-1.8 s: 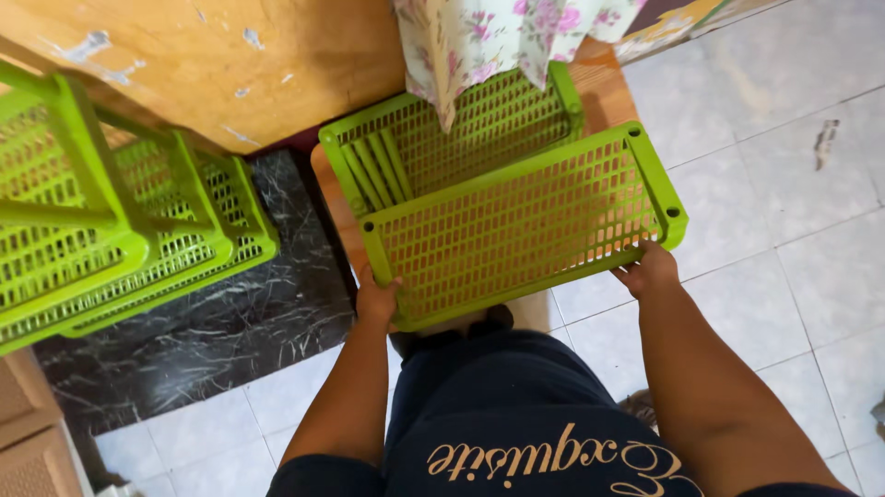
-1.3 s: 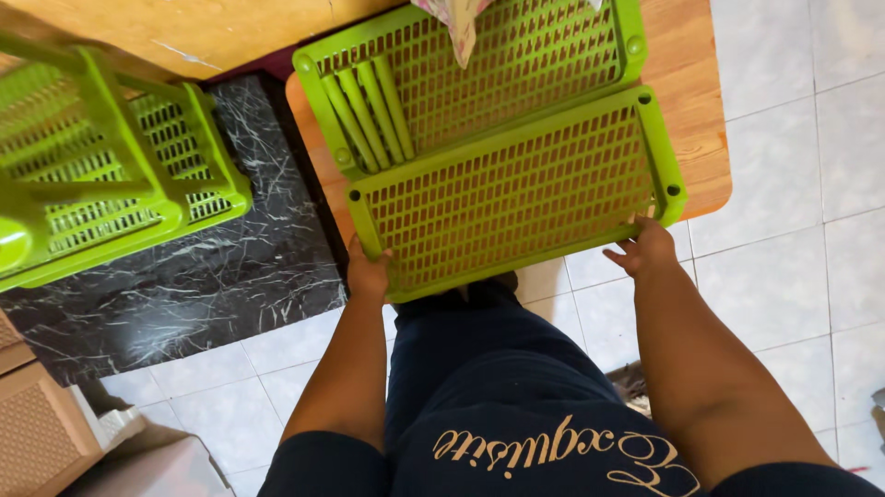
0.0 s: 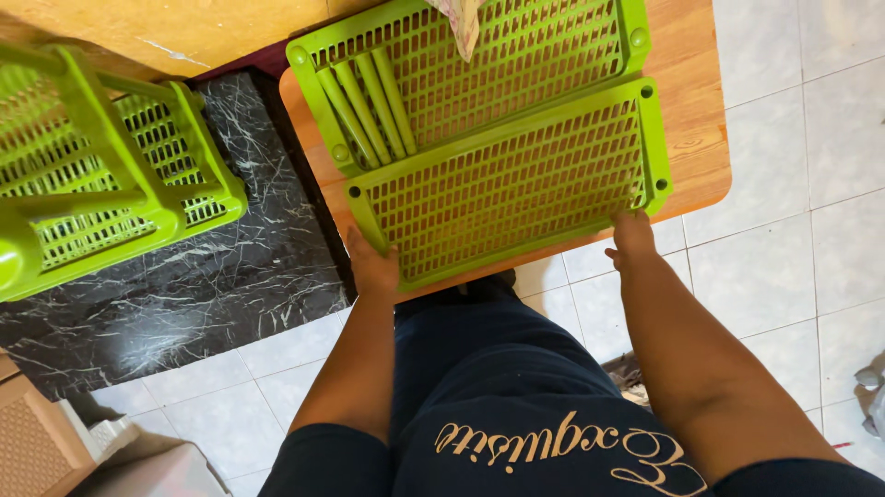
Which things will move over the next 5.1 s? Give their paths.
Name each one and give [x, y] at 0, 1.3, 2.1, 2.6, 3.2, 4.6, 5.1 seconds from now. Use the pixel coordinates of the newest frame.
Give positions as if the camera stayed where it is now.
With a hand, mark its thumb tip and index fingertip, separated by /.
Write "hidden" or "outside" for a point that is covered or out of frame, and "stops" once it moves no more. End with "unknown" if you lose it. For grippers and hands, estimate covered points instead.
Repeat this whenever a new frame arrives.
green perforated shelf tray: [506, 186] [552, 195] stops
left hand: [394, 245]/[349, 222] [184, 412]/[131, 372] [23, 416]/outside outside outside outside outside
right hand: [613, 213]/[632, 207] [324, 332]/[342, 320] outside/[3, 243] outside outside outside outside

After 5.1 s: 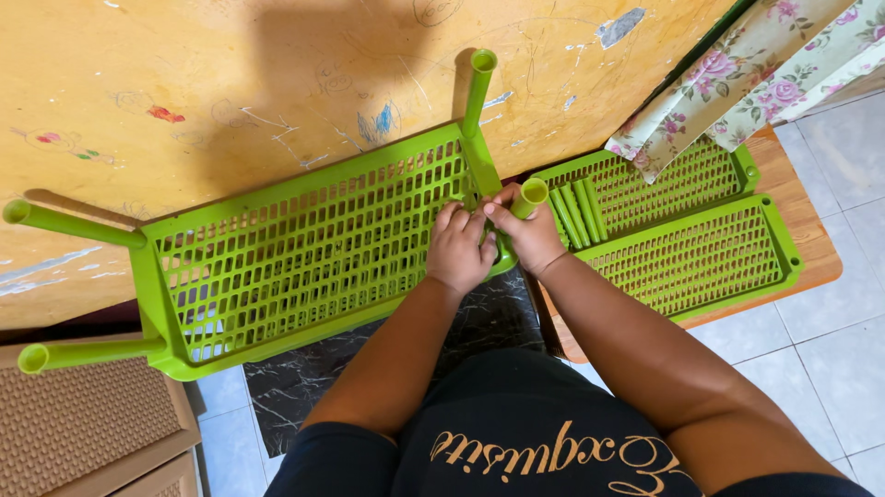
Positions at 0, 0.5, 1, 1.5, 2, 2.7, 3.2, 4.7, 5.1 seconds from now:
green plastic tube: [524, 204] [521, 203] [517, 204] [603, 197] [668, 211] [605, 213] [591, 216] hidden hidden
green plastic tube: [477, 94] [477, 94] [477, 94] [477, 94] [477, 94] hidden hidden [527, 112] [520, 103]
left hand: [490, 236]/[485, 206] [509, 243]/[483, 189] [508, 241]/[487, 188] [542, 240]/[528, 194] [629, 236]/[640, 225] [596, 246]/[588, 221] [597, 247]/[587, 223] [531, 207]/[503, 161] [533, 241]/[510, 178]
right hand: [490, 209]/[497, 207] [488, 218]/[495, 211] [488, 208]/[498, 211] [582, 187]/[585, 194] [657, 215]/[656, 208] [607, 222]/[609, 213] [598, 231]/[599, 213] [515, 142]/[534, 99] [492, 105]/[507, 90]

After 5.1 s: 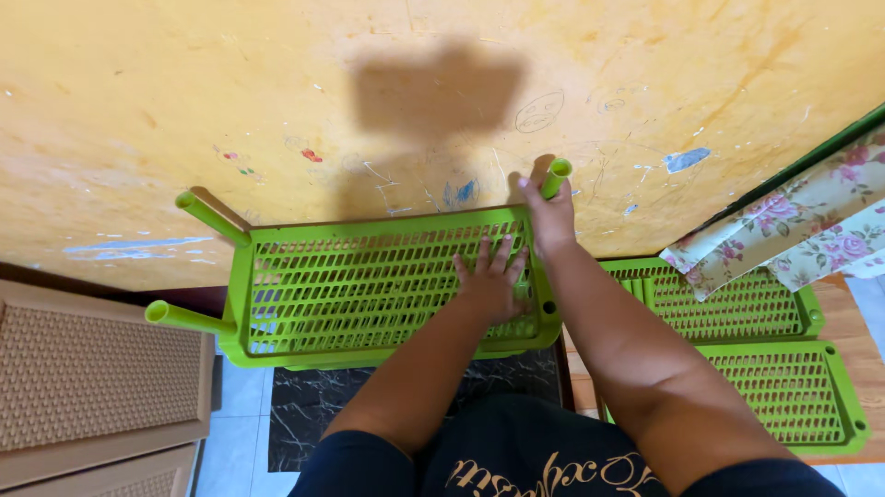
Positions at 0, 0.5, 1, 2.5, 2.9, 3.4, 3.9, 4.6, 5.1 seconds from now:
green plastic tube: [549, 186] [539, 178] [587, 227] [674, 318] [639, 308] [634, 308] [665, 318] stops
left hand: [533, 311]/[525, 249] [531, 310]/[527, 247] [529, 299]/[530, 252] [663, 333]/[652, 311] [643, 331]/[636, 310] [646, 335]/[641, 313] [664, 334]/[672, 314] [577, 422]/[567, 391] outside
right hand: [522, 183]/[538, 174] [516, 184]/[520, 176] [563, 226]/[574, 219] [672, 322]/[677, 313] [636, 314]/[644, 305] [638, 320]/[642, 307] [675, 319]/[668, 307] [555, 363]/[539, 354] [398, 459]/[382, 454]

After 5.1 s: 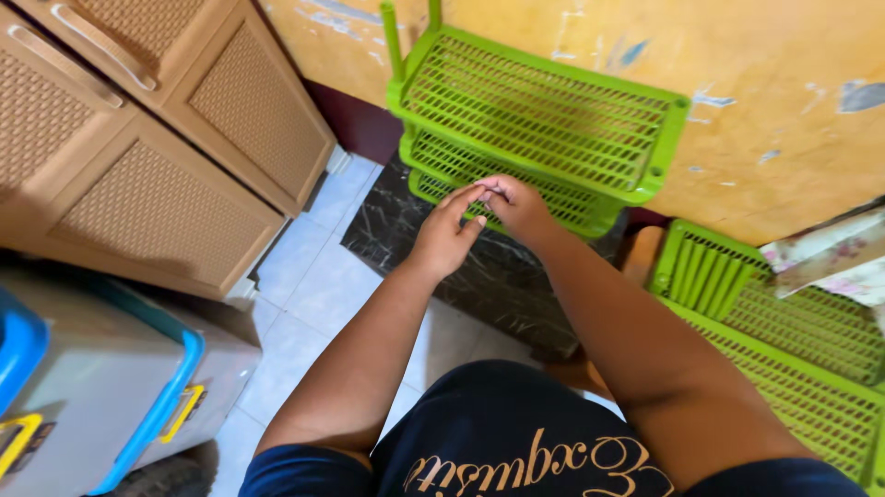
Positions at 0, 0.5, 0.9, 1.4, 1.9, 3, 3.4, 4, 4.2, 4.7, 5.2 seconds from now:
green plastic tube: [393, 41] [393, 41] [393, 41] [391, 23] [398, 26] [402, 20] [390, 17] [486, 35] [558, 97] [720, 315] [842, 392]
left hand: [481, 220]/[479, 188] [446, 171]/[443, 144] [408, 95]/[389, 62] [410, 104]/[403, 60] [422, 103]/[423, 64] [426, 111]/[427, 66] [426, 122]/[425, 65] [486, 126]/[495, 66] [541, 176]/[562, 117] [663, 342]/[709, 309] [746, 408]/[800, 380]
right hand: [485, 196]/[475, 188] [460, 143]/[455, 136] [458, 92]/[455, 87] [415, 75]/[428, 53] [407, 65]/[415, 66] [408, 53]/[416, 62] [401, 60]/[409, 64] [499, 74]/[501, 77] [558, 130]/[559, 133] [686, 327]/[693, 314] [768, 391]/[793, 379]

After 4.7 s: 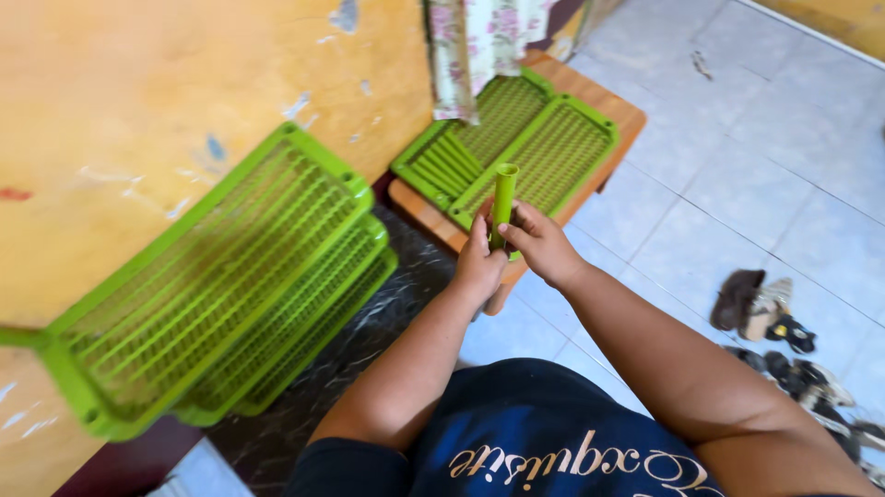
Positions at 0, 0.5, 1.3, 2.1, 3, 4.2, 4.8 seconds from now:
green plastic tube: [502, 207] [582, 150] [519, 90] [466, 128] [460, 167] hidden hidden
left hand: [507, 246]/[491, 198] [577, 206]/[566, 159] [518, 131]/[499, 100] [468, 158]/[446, 143] [470, 178]/[452, 160] [413, 202]/[364, 175] [332, 347]/[274, 331]
right hand: [501, 228]/[491, 215] [569, 186]/[564, 164] [518, 120]/[512, 103] [473, 148]/[466, 140] [461, 172]/[457, 153] [386, 182]/[373, 180] [295, 328]/[283, 324]

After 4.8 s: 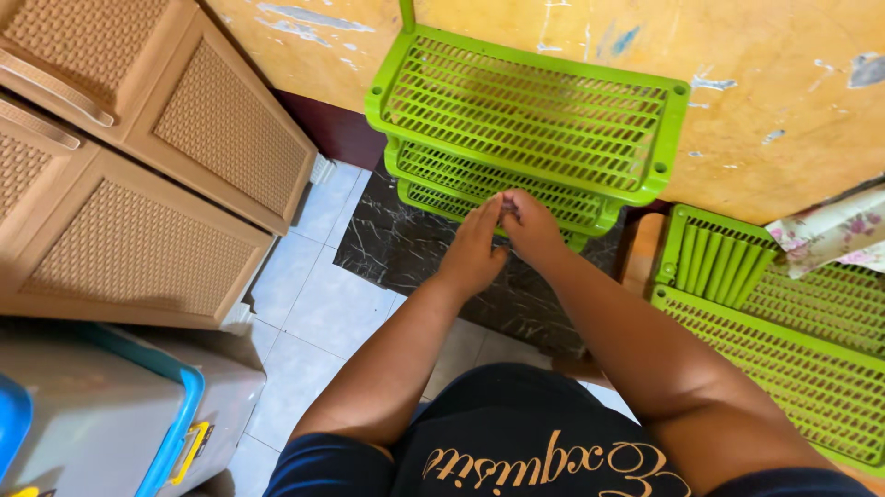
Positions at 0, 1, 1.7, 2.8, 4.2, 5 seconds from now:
green plastic tube: [407, 14] [407, 14] [407, 14] outside [673, 237] [813, 392]
left hand: [502, 250]/[496, 197] [441, 121]/[442, 70] [419, 74]/[400, 20] [413, 87]/[401, 21] [641, 243]/[663, 222] [799, 401]/[810, 391]
right hand: [503, 211]/[500, 199] [456, 99]/[464, 100] [445, 57]/[456, 38] outside/[415, 6] [637, 228]/[641, 225] [762, 396]/[794, 392]

